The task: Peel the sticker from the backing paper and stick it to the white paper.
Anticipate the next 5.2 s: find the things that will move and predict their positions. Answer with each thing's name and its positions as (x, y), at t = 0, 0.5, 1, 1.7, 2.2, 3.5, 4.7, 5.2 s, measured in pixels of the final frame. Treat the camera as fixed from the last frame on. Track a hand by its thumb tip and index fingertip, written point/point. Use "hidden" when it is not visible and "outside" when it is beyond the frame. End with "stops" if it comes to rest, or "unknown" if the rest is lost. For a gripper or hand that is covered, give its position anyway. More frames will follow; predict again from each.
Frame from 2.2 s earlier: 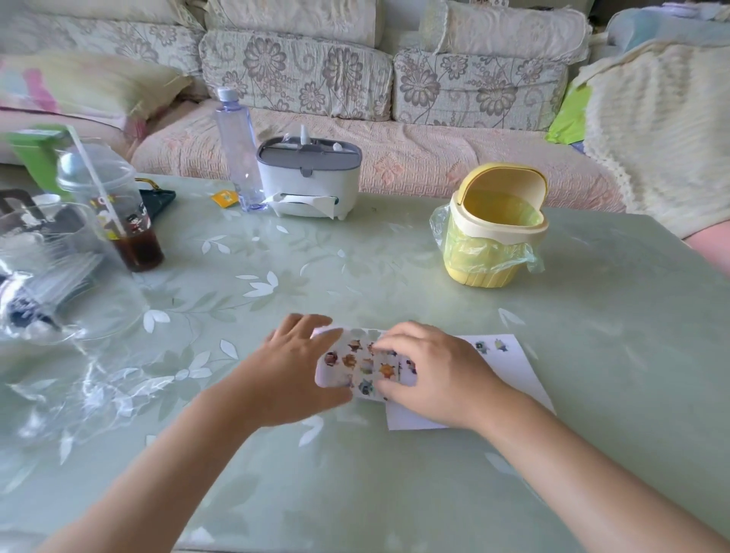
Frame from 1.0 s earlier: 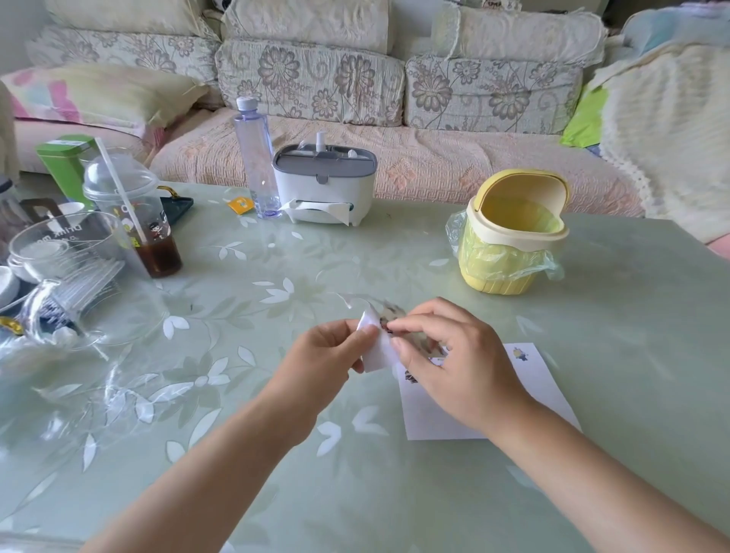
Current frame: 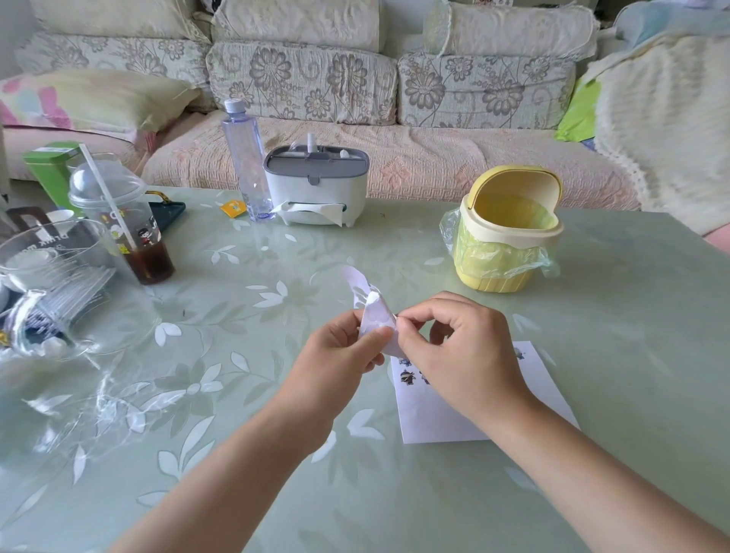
sticker backing sheet: (375, 316) (375, 327) (380, 330) (376, 320) (375, 324) (389, 337) (384, 348) (385, 373)
left hand: (387, 330)/(398, 337) (380, 316)/(391, 323) (375, 319)/(387, 324) (386, 332)/(391, 324) (381, 328)/(396, 328) (386, 325)/(385, 297) (378, 322)/(388, 307) (378, 319)/(380, 306)
right hand: (403, 319)/(399, 330) (395, 321)/(393, 321) (397, 316)/(392, 322) (400, 317)/(398, 330) (390, 324)/(386, 307) (399, 313)/(403, 326) (410, 320)/(395, 293) (399, 326)/(398, 320)

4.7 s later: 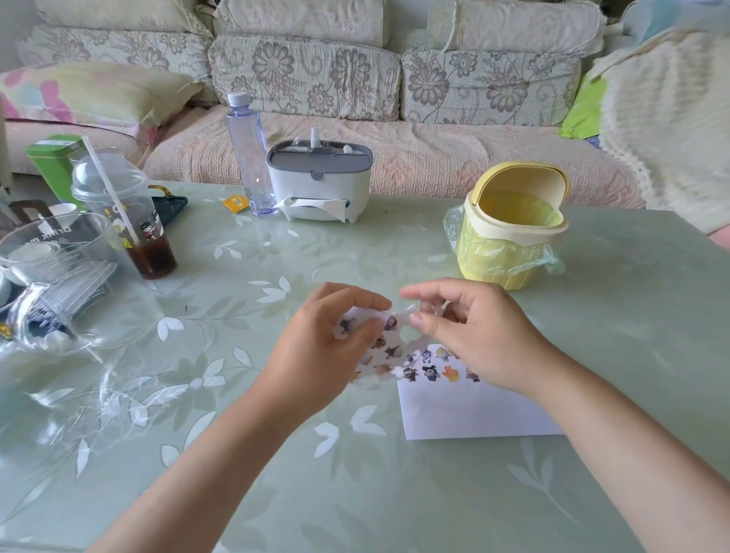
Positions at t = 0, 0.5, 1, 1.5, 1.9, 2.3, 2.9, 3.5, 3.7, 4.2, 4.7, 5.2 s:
sticker backing sheet: (388, 344) (388, 369) (393, 346) (398, 330) (392, 332) (388, 297) (399, 343) (406, 310) (412, 320) (405, 344) (400, 354) (403, 347)
small dark red cartoon sticker: (390, 323) (392, 321) hidden hidden hidden hidden (389, 324) (408, 301) (405, 297) (404, 312) (401, 328) (408, 325)
left hand: (382, 318)/(392, 303) (382, 315)/(384, 302) (392, 317)/(383, 272) (390, 310)/(389, 293) (389, 319)/(387, 290) (404, 313)/(387, 299) (374, 324)/(393, 281) (414, 332)/(400, 293) (405, 325)/(406, 318) (401, 334)/(390, 348) (403, 339)/(383, 363) (392, 335)/(396, 322)
right hand: (414, 316)/(399, 289) (403, 323)/(402, 316) (393, 307)/(390, 301) (410, 298)/(406, 296) (402, 298)/(403, 304) (411, 294)/(408, 301) (424, 301)/(424, 247) (414, 311)/(416, 320) (418, 307)/(406, 317) (414, 308)/(413, 313) (420, 317)/(429, 336) (416, 319)/(419, 339)

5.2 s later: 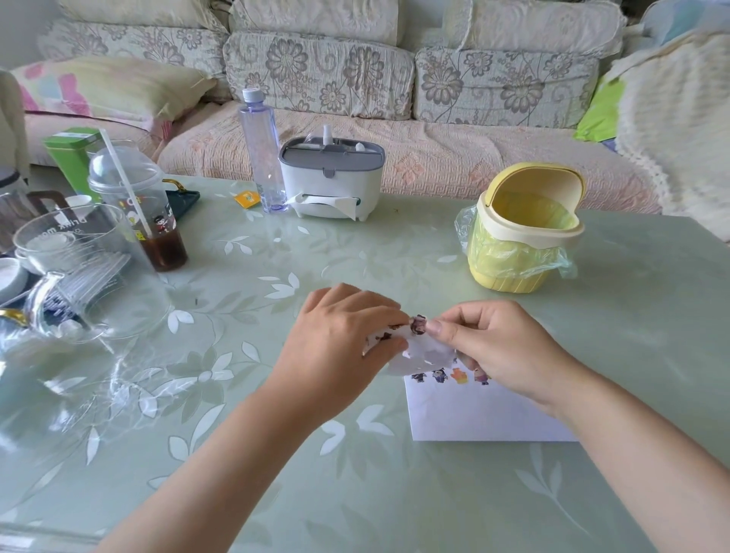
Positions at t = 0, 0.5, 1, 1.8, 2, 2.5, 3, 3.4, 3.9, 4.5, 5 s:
sticker backing sheet: (413, 348) (412, 352) (415, 359) (419, 326) (426, 321) (437, 367) (424, 307) (416, 301) (416, 311) (409, 311) (399, 289)
small dark red cartoon sticker: (419, 325) hidden hidden (414, 321) (415, 315) (423, 329) (411, 301) (419, 305) (419, 307) hidden hidden
left hand: (402, 335)/(406, 322) (403, 329)/(404, 331) (407, 339)/(409, 349) (399, 326)/(400, 323) (410, 337)/(405, 310) (418, 327)/(422, 333) (405, 302)/(419, 304) (391, 302)/(395, 291) (400, 299)/(411, 310) (417, 314)/(429, 321) (414, 319)/(423, 309)
right hand: (427, 320)/(429, 340) (428, 325)/(422, 316) (428, 348)/(442, 364) (433, 335)/(434, 322) (437, 320)/(433, 317) (440, 308)/(437, 310) (415, 320)/(417, 301) (430, 311)/(445, 317) (419, 314)/(433, 284) (441, 296)/(433, 298) (436, 293)/(422, 289)

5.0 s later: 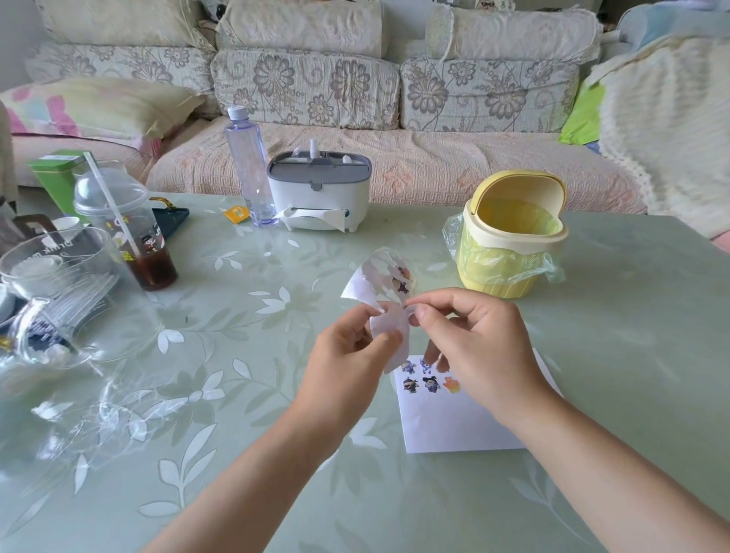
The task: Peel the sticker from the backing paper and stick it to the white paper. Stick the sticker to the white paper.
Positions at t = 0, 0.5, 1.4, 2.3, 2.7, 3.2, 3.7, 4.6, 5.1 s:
sticker backing sheet: (384, 302) (397, 321) (403, 348) (402, 334) (409, 361) (384, 371) (337, 368) stops
small dark red cartoon sticker: hidden hidden hidden hidden hidden (425, 321) (445, 334) (501, 374) (489, 381)
left hand: (400, 332)/(410, 321) (403, 323)/(395, 317) (396, 313)/(409, 336) (388, 328)/(391, 334) (397, 337)/(396, 343) (390, 334)/(372, 339) (443, 329)/(443, 350) (494, 387)/(488, 352) (497, 396)/(486, 354)
right hand: (421, 304)/(407, 302) (426, 310)/(415, 304) (422, 316)/(415, 320) (412, 332)/(402, 327) (418, 321)/(411, 332) (422, 324)/(417, 311) (465, 346)/(446, 300) (505, 370)/(516, 385) (494, 377)/(498, 388)

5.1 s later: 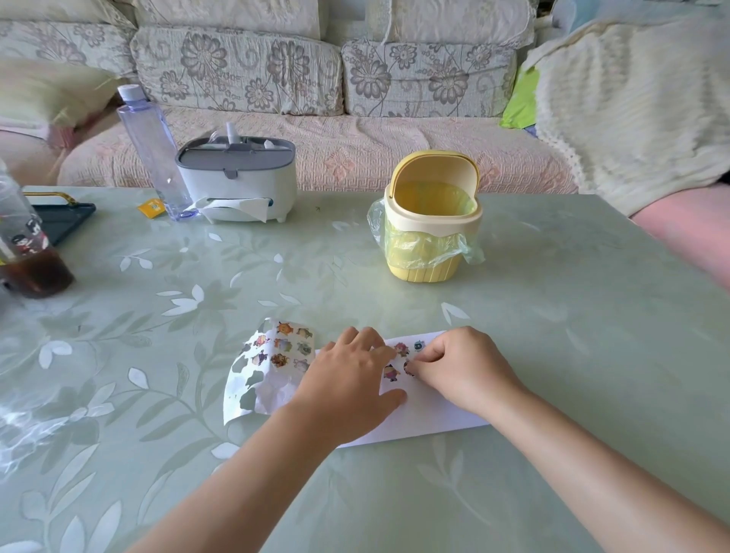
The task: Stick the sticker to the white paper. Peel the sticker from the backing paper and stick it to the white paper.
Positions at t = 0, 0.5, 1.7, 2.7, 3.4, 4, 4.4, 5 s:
sticker backing sheet: (268, 368) (268, 368) (268, 368) (268, 368) (303, 358) (323, 360) (342, 348) (330, 352)
left hand: (410, 383)/(403, 341) (404, 389)/(407, 349) (402, 401)/(403, 373) (327, 347)/(348, 325) (246, 377)/(254, 348) (266, 344)/(272, 304) (291, 340)/(290, 356) (288, 319)/(290, 324)
right hand: (410, 364)/(415, 374) (414, 364)/(410, 370) (438, 400)/(428, 388) (372, 357)/(361, 348) (244, 361)/(269, 308) (282, 357)/(268, 284) (297, 330)/(294, 337) (294, 310)/(298, 311)

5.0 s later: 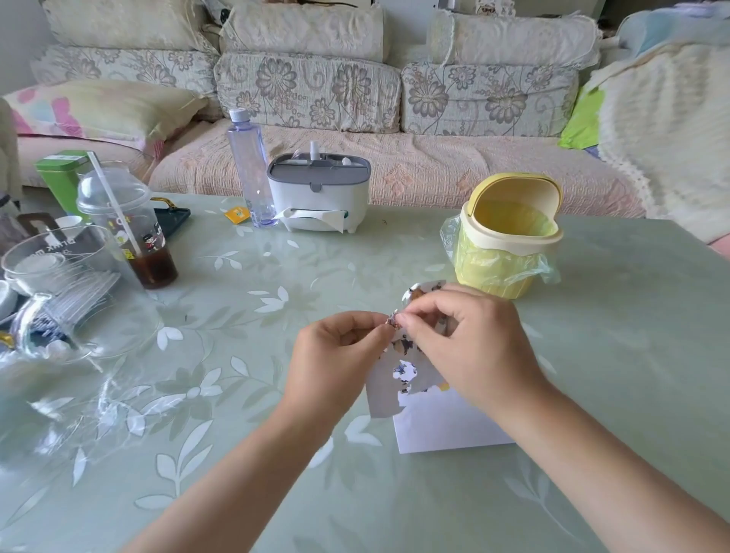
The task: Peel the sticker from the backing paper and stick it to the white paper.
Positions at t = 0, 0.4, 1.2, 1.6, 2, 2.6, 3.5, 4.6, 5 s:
sticker backing sheet: (401, 359) (395, 322) (392, 315) (395, 324) (396, 321) (398, 321) (397, 351) (397, 358) (400, 364)
left hand: (395, 323)/(396, 327) (389, 317)/(402, 316) (389, 325)/(392, 312) (389, 324)/(388, 312) (394, 322)/(392, 312) (405, 325)/(397, 312) (394, 323)/(402, 323) (400, 328)/(405, 321) (397, 332)/(403, 332)

